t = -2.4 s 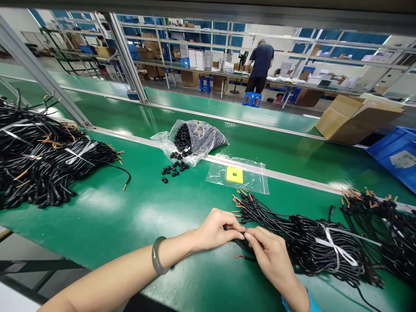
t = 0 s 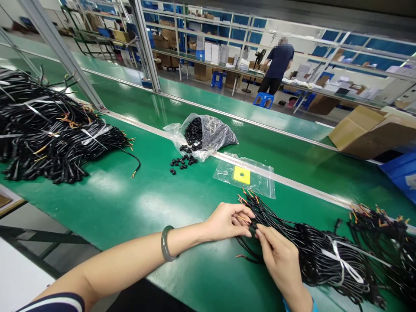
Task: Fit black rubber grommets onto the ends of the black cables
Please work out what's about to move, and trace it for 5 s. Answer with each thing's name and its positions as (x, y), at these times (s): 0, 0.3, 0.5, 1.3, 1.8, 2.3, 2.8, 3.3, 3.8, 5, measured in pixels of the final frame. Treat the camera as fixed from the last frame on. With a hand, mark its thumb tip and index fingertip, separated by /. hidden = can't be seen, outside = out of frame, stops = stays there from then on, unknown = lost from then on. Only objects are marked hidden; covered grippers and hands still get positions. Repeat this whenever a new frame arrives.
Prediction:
black cable with stripped wire ends: (257, 231) (255, 221) (256, 224) hidden hidden hidden hidden hidden hidden hidden
black cable with stripped wire ends: hidden hidden hidden (247, 230) (248, 231) (248, 232) (256, 229) stops
black rubber grommet: hidden hidden hidden (213, 167) (236, 172) (241, 172) (245, 205) (242, 215) (242, 216) (242, 219)
left hand: (253, 238)/(254, 220) (233, 218)/(233, 207) (214, 190)/(215, 186) (211, 170)/(213, 166) (233, 173)/(237, 172) (233, 176)/(237, 177) (247, 205)/(244, 201) (245, 214)/(243, 212) (244, 216)/(243, 213) (245, 220)/(242, 216)
right hand: (261, 232)/(254, 228) (260, 228)/(256, 221) (260, 223)/(264, 212) (253, 237)/(251, 241) (254, 235)/(251, 241) (255, 235)/(252, 240) (261, 233)/(255, 232) (260, 232)/(256, 231) (259, 232)/(253, 229) (262, 233)/(254, 225)

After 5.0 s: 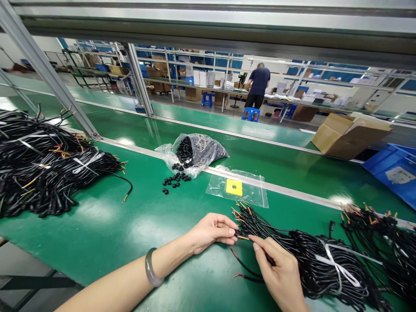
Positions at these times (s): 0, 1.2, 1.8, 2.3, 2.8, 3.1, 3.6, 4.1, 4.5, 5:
black cable with stripped wire ends: (252, 241) (253, 242) (247, 244) (248, 246) (247, 245) (247, 244) (248, 245) (250, 249) stops
black rubber grommet: (237, 233) (236, 235) (237, 234) (238, 236) (239, 237) (239, 236) (239, 236) (240, 239) (242, 247) (242, 246)
left hand: (239, 233)/(237, 229) (237, 233)/(237, 231) (237, 235)/(237, 231) (237, 235)/(238, 232) (237, 237)/(238, 234) (238, 238)/(238, 233) (238, 239)/(238, 234) (244, 247)/(240, 236) (244, 250)/(242, 245) (242, 251)/(240, 239)
right hand: (257, 245)/(249, 238) (257, 246)/(249, 240) (251, 251)/(243, 240) (251, 250)/(242, 240) (253, 250)/(243, 240) (252, 250)/(243, 240) (251, 249)/(242, 240) (249, 249)/(248, 245) (248, 250)/(248, 256) (249, 248)/(245, 256)

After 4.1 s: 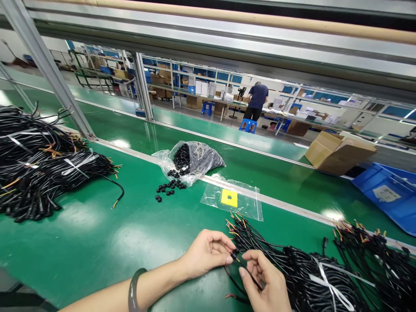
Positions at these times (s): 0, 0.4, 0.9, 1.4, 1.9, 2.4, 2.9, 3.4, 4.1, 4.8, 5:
black cable with stripped wire ends: (244, 266) (242, 270) (241, 267) (243, 262) (242, 264) (241, 271) (241, 271) (241, 275) (244, 268) (245, 254) (245, 253)
black rubber grommet: (234, 255) (236, 264) (235, 263) (236, 255) (236, 260) (236, 267) (235, 267) (236, 270) (239, 263) (239, 253) (239, 252)
left hand: (237, 263)/(234, 251) (238, 267)/(236, 261) (236, 267)/(234, 255) (237, 264)/(238, 246) (239, 267)/(235, 260) (237, 274)/(232, 271) (238, 274)/(233, 271) (240, 279)/(235, 275) (246, 270)/(237, 263) (224, 237)/(224, 220) (198, 208)/(201, 204)
right hand: (242, 266)/(242, 261) (242, 268)/(241, 274) (243, 264)/(239, 274) (243, 263)/(238, 262) (245, 265)/(240, 267) (243, 266)/(239, 274) (241, 268)/(238, 280) (240, 269)/(237, 282) (247, 266)/(241, 274) (248, 258)/(244, 253) (247, 257)/(243, 252)

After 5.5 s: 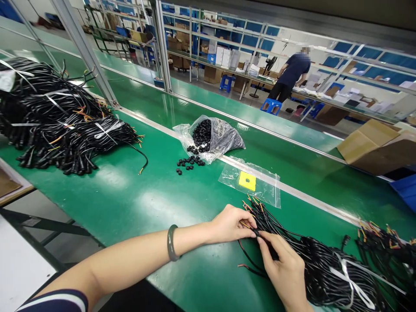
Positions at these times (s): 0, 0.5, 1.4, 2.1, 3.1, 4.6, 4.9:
black cable with stripped wire ends: (254, 271) (254, 271) (254, 271) (252, 269) (254, 242) (265, 236) (265, 236)
black rubber grommet: hidden hidden hidden (212, 166) (241, 182) (249, 226) (249, 226)
left hand: (256, 239)/(257, 231) (257, 238)/(259, 235) (211, 175)/(211, 174) (209, 168)/(212, 168) (241, 182)/(240, 186) (249, 222)/(249, 224) (250, 223)/(248, 224)
right hand: (262, 241)/(259, 235) (263, 239)/(256, 240) (260, 238)/(258, 235) (254, 269)/(257, 269) (258, 245)/(254, 247) (269, 245)/(265, 239) (271, 245)/(265, 240)

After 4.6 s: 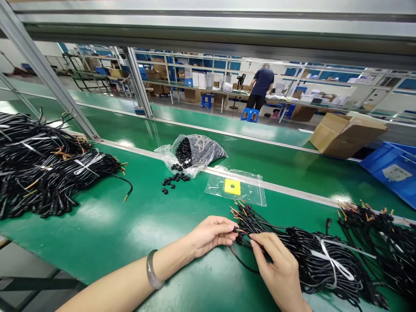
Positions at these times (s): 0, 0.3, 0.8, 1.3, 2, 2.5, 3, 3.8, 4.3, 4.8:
black cable with stripped wire ends: (250, 236) (250, 236) (248, 242) (250, 245) (253, 245) (253, 249) (254, 243) (253, 247) (254, 236) hidden
black rubber grommet: (237, 230) (236, 230) (240, 238) (245, 243) (248, 243) (248, 247) (248, 239) (250, 246) hidden hidden
left hand: (235, 226)/(237, 228) (236, 226)/(236, 228) (242, 238)/(240, 232) (244, 243)/(249, 247) (248, 244)/(250, 242) (246, 247)/(252, 253) (250, 246)/(251, 236) (253, 251)/(253, 250) (206, 197)/(210, 187) (181, 182)/(179, 180)
right hand: (255, 243)/(250, 239) (257, 243)/(251, 239) (253, 244)/(246, 240) (252, 245)/(244, 244) (255, 245)/(248, 244) (253, 247)/(247, 252) (255, 244)/(248, 243) (251, 247)/(254, 261) (258, 242)/(256, 237) (248, 253)/(249, 251)

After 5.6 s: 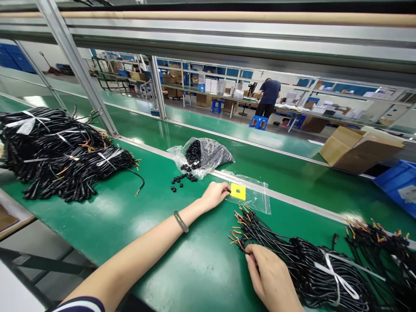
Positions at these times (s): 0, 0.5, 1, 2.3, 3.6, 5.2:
black cable with stripped wire ends: (246, 251) (251, 252) (255, 245) (253, 247) hidden (260, 255)
black rubber grommet: (229, 191) (233, 191) (240, 226) (242, 234) hidden (252, 250)
left hand: (227, 193)/(231, 192) (231, 192)/(232, 197) (242, 226)/(242, 224) (242, 230)/(239, 232) unknown
right hand: (252, 255)/(247, 255) (257, 255)/(250, 251) (257, 249)/(255, 246) (255, 251)/(251, 245) unknown

